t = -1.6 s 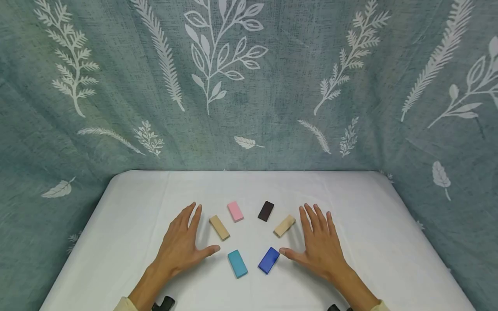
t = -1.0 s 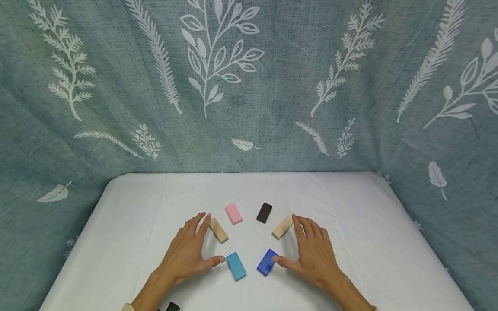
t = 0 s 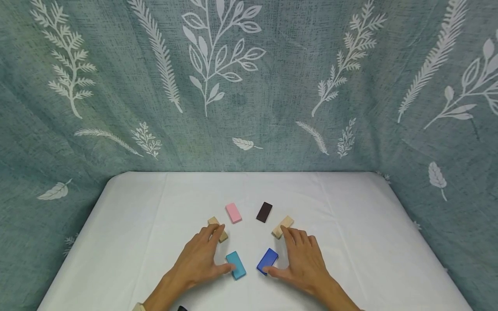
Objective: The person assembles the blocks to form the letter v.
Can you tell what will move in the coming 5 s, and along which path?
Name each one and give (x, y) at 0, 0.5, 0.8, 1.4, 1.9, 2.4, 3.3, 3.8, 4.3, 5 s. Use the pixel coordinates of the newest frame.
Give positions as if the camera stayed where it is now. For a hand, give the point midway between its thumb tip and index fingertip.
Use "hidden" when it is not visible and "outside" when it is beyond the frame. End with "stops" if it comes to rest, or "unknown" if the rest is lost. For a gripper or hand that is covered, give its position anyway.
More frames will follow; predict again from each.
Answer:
dark blue block: (268, 260) (268, 260) (268, 260) (268, 260) (268, 260) (268, 260) (268, 260) (267, 260) (265, 264) (261, 272)
left hand: (236, 242) (240, 247) (240, 249) (241, 253) (242, 257) (242, 261) stops
right hand: (278, 243) (276, 248) (273, 249) (272, 250) (271, 252) (270, 256) (270, 256) (271, 257) (269, 260) (265, 269)

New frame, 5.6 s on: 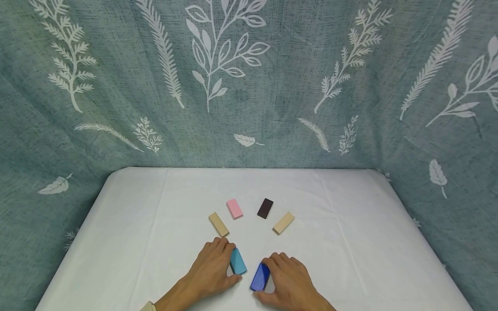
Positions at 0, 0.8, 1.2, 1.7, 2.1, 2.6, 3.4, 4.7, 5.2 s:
teal block: (237, 262) (237, 262) (237, 263) (238, 267) (239, 271) stops
left hand: (244, 258) (244, 259) (243, 260) (244, 264) (245, 267) stops

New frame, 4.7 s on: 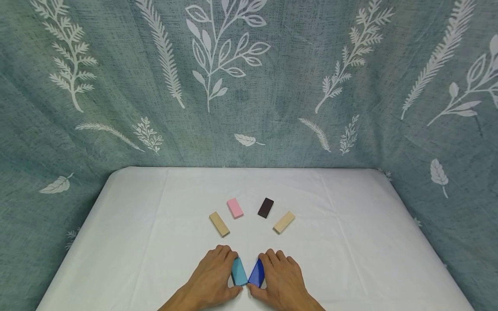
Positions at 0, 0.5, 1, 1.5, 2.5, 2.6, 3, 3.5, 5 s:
left hand: (245, 268) (245, 269) (245, 268) (245, 267) (246, 268) (246, 267) (247, 267) (248, 265) (262, 284)
right hand: (260, 267) (260, 267) (260, 267) (260, 267) (260, 266) (260, 266) (261, 266) (263, 264) (277, 244)

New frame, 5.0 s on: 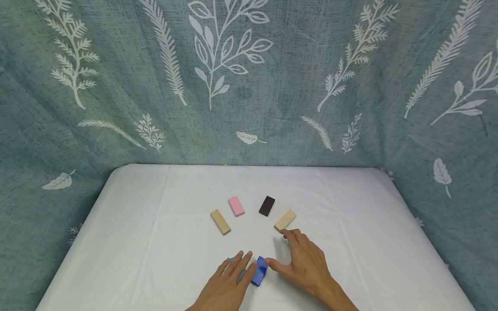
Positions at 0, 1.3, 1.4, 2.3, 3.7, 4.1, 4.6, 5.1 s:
left hand: (263, 282) (267, 292) (267, 293) (269, 298) stops
right hand: (278, 242) (284, 234) (284, 234) (288, 231) (291, 227) (292, 225) stops

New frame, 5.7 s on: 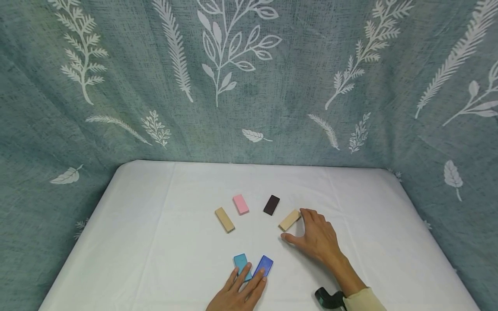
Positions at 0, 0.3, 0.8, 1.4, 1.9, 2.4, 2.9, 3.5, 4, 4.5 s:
light wooden block: (289, 220) (289, 220) (289, 220) (290, 219) (290, 220) (290, 220) (289, 220) (286, 223) (283, 224) (281, 228)
right hand: (297, 219) (297, 218) (296, 217) (294, 217) (294, 217) (294, 217) (293, 217) (291, 219) (288, 221) (286, 225)

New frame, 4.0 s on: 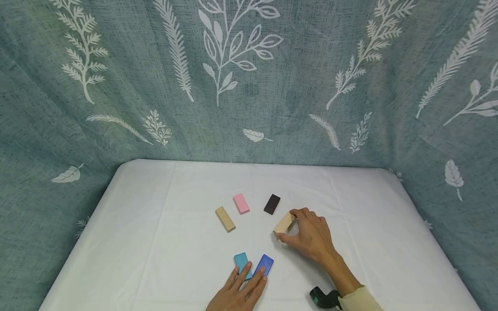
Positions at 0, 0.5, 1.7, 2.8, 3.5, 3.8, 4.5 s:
light wooden block: (284, 224) (282, 227) (279, 235) (275, 241) stops
right hand: (289, 221) (286, 225) (283, 233) (280, 238) stops

